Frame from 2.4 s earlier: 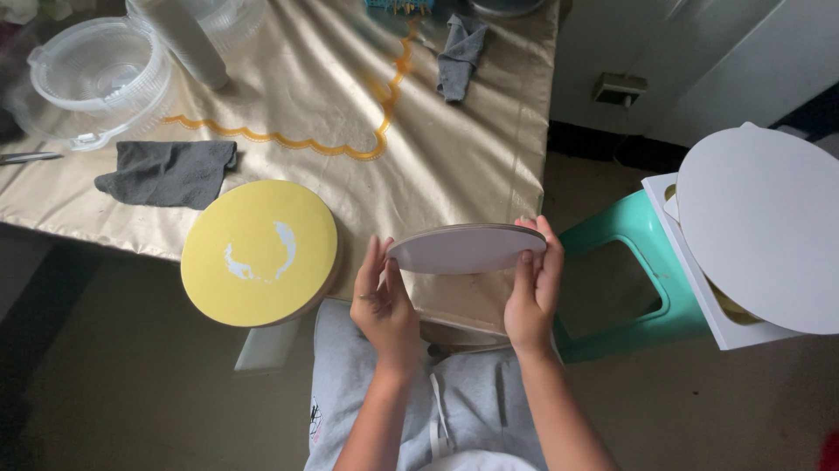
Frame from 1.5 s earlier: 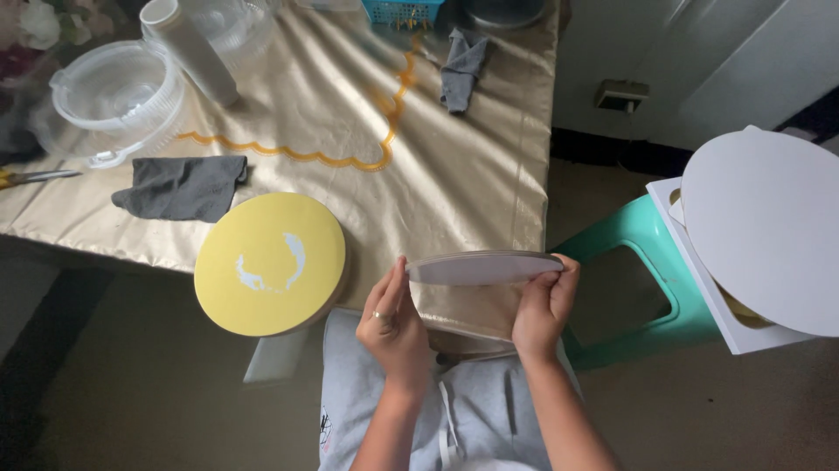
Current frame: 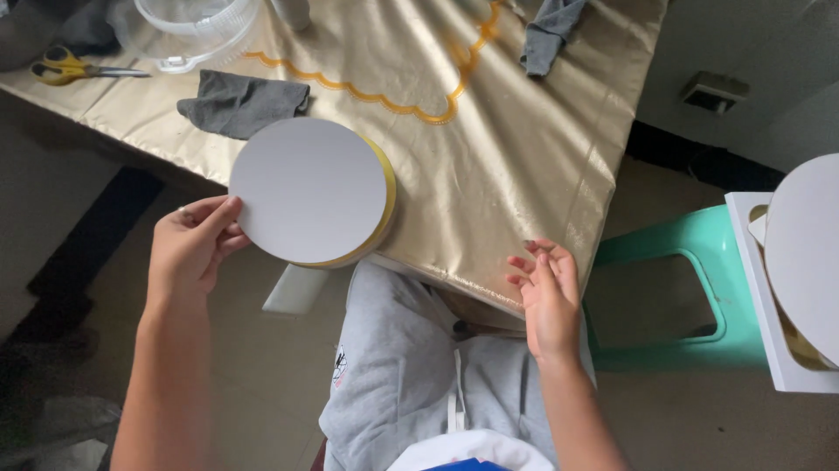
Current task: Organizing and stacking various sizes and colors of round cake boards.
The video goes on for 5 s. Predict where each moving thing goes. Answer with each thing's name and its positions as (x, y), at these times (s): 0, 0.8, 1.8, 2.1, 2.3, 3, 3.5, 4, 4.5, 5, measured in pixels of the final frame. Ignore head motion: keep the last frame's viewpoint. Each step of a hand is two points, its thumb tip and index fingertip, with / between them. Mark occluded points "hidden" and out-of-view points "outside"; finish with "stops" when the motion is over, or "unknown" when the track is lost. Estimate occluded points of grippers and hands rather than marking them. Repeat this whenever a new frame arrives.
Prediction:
left hand: (231, 200)/(237, 199) (249, 193)/(251, 199) (298, 171)/(278, 143) (387, 206)/(370, 167) (386, 207)/(365, 165) (382, 207)/(365, 167) (379, 207)/(362, 167) (379, 207)/(362, 167) (379, 206)/(368, 169) (424, 232)/(418, 204)
right hand: (545, 257)/(539, 242) (549, 273)/(546, 258) (540, 279)/(539, 265) (541, 281)/(540, 267) (540, 283)/(539, 269) (541, 286)/(540, 272) (541, 288)/(539, 275) (541, 287)/(539, 274) (541, 288)/(538, 275) (594, 285)/(589, 275)

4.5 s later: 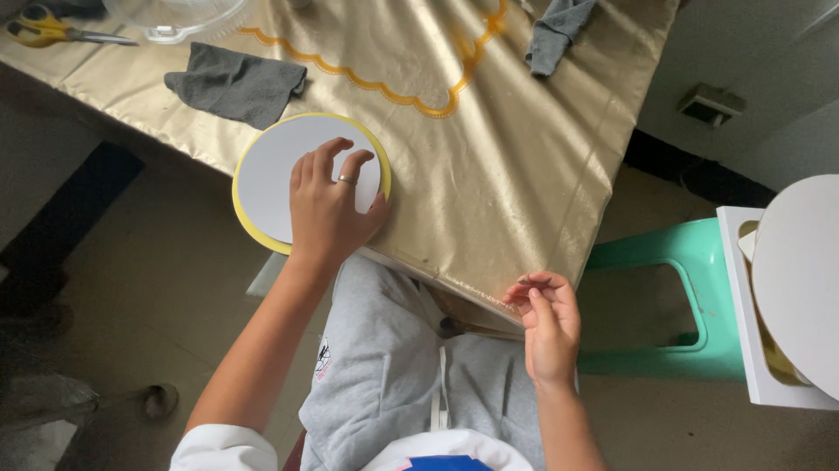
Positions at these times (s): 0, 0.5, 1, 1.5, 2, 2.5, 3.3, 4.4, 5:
large white round cake board: (805, 277) (805, 277) outside (798, 281) (526, 234) (506, 233) (506, 233) hidden hidden
large white round cake board: hidden hidden hidden outside outside outside (673, 256) (535, 240) (556, 231)
left hand: (377, 197)/(368, 157) (421, 227)/(417, 198) (480, 260)/(478, 226) (467, 255)/(466, 224) (446, 235)/(438, 203) (478, 253)/(462, 209) (445, 228)/(446, 200) (447, 206)/(414, 168) (454, 195)/(410, 157)
right hand: (535, 291)/(533, 278) (587, 292)/(583, 281) (815, 339)/(774, 316) (746, 357)/(714, 353) (638, 306)/(591, 331) (823, 330)/(779, 344) (662, 375)/(640, 370) (596, 322)/(591, 308) (599, 305)/(597, 279)

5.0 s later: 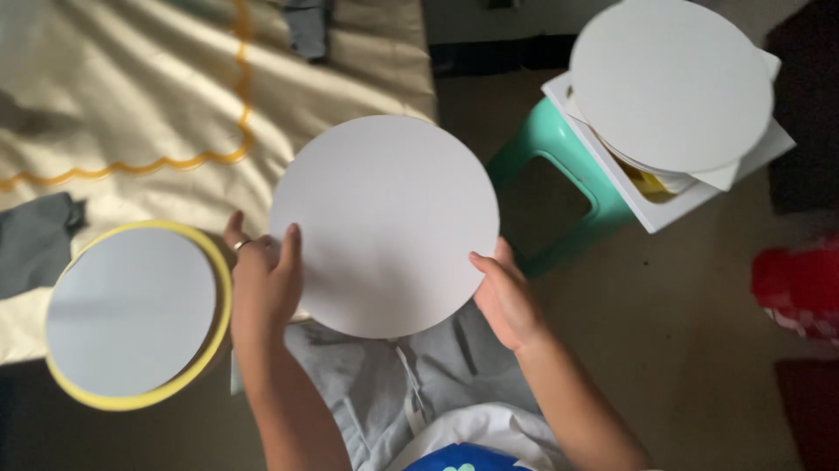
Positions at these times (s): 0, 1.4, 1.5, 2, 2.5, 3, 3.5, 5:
large white round cake board: (671, 85) (671, 111) (677, 113) (681, 104) (445, 198) (377, 238) (378, 241) (384, 248)
white square cake board: (720, 177) (720, 177) (720, 177) (720, 177) (720, 177) (720, 177) (720, 177) (671, 127)
left hand: (294, 232)/(230, 218) (312, 265)/(267, 242) (312, 266)/(268, 243) (307, 270)/(259, 247) (283, 274)/(244, 251) (296, 273)/(248, 252) (299, 274)/(249, 254) (295, 278)/(245, 262)
right hand: (478, 255)/(469, 228) (670, 190)/(648, 196) (690, 190)/(657, 205) (716, 183)/(693, 197) (533, 236)/(526, 232) (486, 263)/(487, 227) (505, 217)/(495, 190) (614, 148)/(595, 148)

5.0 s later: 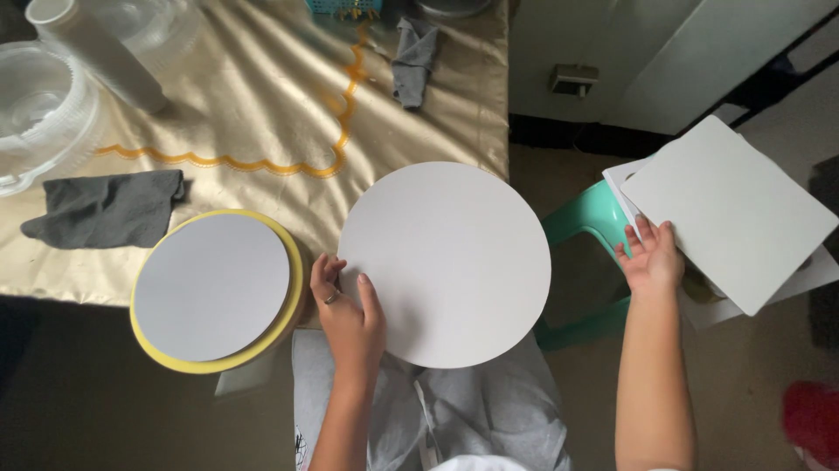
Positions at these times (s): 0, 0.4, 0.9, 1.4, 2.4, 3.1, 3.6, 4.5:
white square cake board: (730, 212) (604, 130) (354, 109) (322, 117) stops
left hand: (361, 279)/(323, 255) (365, 278)/(327, 256) (379, 282)/(338, 260) (382, 285)/(345, 260) (371, 276)/(323, 254) (362, 273)/(310, 256) stops
right hand: (668, 222)/(648, 219) (588, 220)/(577, 223) (389, 162)/(381, 183) (335, 154)/(331, 171) (596, 255)/(587, 233) (586, 243)/(551, 217) (615, 220)/(577, 189) (588, 216)/(544, 191)

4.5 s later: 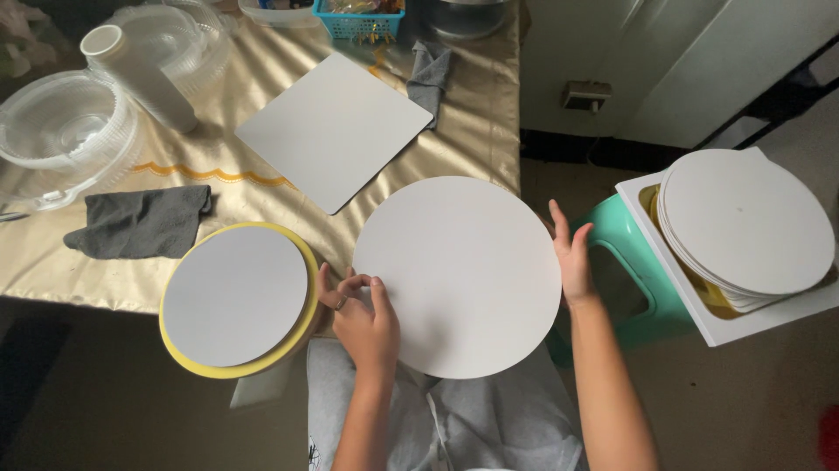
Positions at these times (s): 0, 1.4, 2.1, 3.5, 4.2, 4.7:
thick stack of white round cake boards: (746, 221) (746, 221) (746, 221) (746, 221) (750, 215) (737, 239)
left hand: (374, 281)/(321, 265) (494, 306)/(482, 248) (495, 306)/(478, 257) stops
right hand: (593, 225)/(549, 200) (592, 278)/(559, 265) (535, 322)/(531, 311) (552, 305)/(536, 304) (725, 247)/(677, 250) (728, 281)/(693, 280)

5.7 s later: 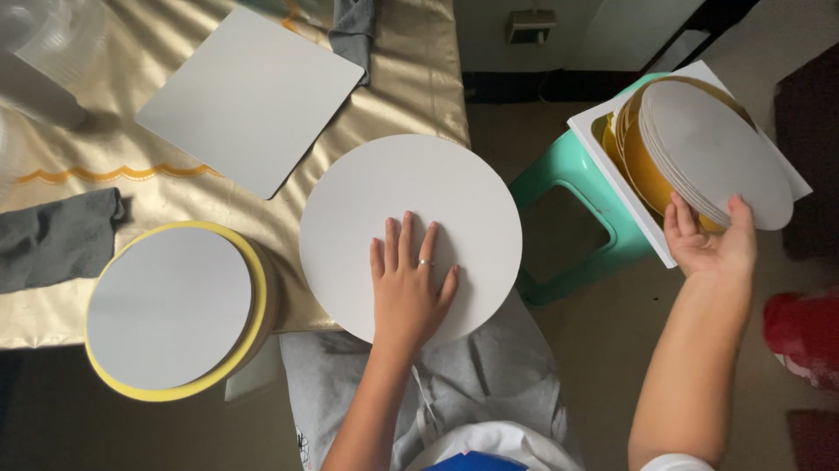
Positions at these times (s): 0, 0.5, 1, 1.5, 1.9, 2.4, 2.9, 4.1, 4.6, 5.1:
thick stack of white round cake boards: (716, 156) (714, 168) (721, 166) (569, 215) (472, 280) (416, 254) (402, 327) (413, 285) (401, 308) (364, 308)
left hand: (454, 270)/(428, 225) (454, 269)/(428, 222) (451, 272)/(424, 226) (371, 226)/(396, 210) (308, 284)/(322, 253) (291, 291)/(292, 250) (265, 291)/(284, 239) (251, 257)/(306, 248) (236, 250)/(297, 238) (257, 270)/(314, 257)
right hand: (740, 196)/(702, 204) (730, 213)/(715, 223) (742, 230)/(736, 213) (612, 271)/(603, 224) (531, 261)/(536, 209) (503, 227)/(504, 197) (547, 234)/(554, 171) (578, 167)/(528, 195) (591, 179)/(534, 178) (599, 183)/(541, 199)

